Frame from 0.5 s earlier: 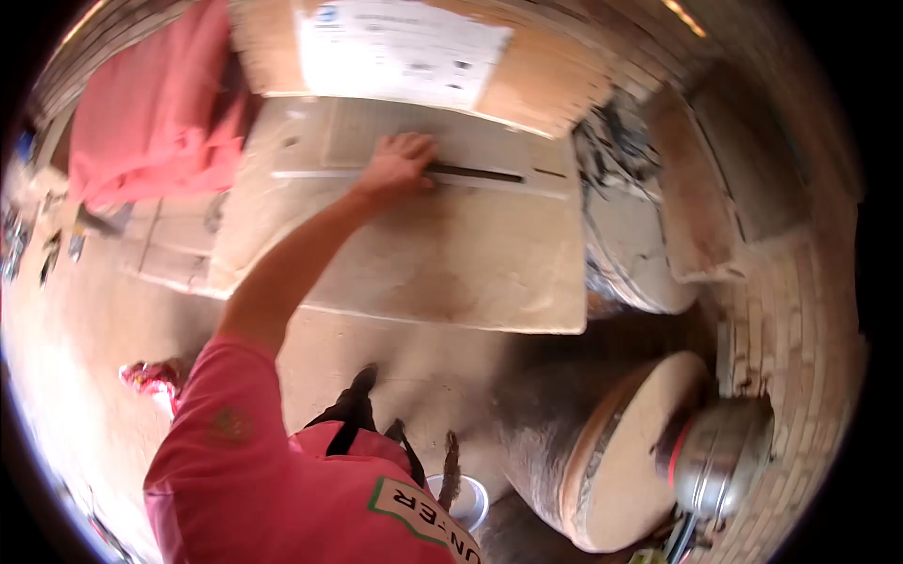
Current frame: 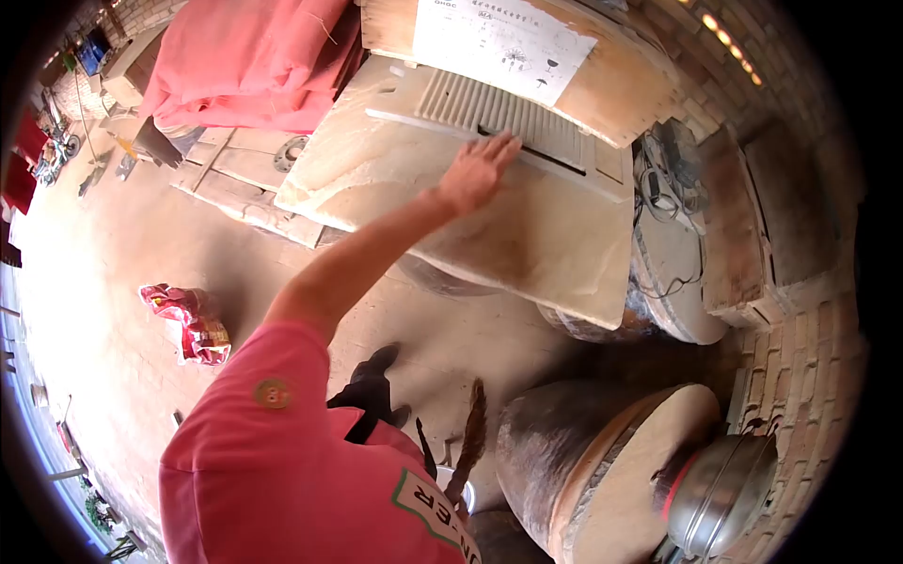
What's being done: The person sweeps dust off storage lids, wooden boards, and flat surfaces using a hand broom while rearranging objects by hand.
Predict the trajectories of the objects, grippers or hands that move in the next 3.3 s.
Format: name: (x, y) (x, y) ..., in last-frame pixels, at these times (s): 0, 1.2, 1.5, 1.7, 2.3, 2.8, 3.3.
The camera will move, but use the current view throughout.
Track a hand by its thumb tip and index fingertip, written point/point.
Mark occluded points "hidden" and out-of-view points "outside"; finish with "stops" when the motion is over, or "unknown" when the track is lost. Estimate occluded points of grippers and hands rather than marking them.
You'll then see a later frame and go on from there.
brown straw hand broom: (468, 448) (411, 454) (388, 526) (376, 483) (417, 488) (456, 474) (487, 439)
left hand: (504, 183)/(516, 140) (260, 459)/(260, 459) (234, 479)/(233, 475) (237, 471)/(235, 474) (371, 451)/(369, 449) (440, 449)/(437, 441) (518, 405)/(521, 400)
right hand: (448, 489)/(449, 497) (407, 520)/(407, 523) (378, 534)/(381, 540) (367, 532)/(378, 535) (381, 537)/(389, 540) (426, 512)/(422, 520) (464, 459)/(462, 463)

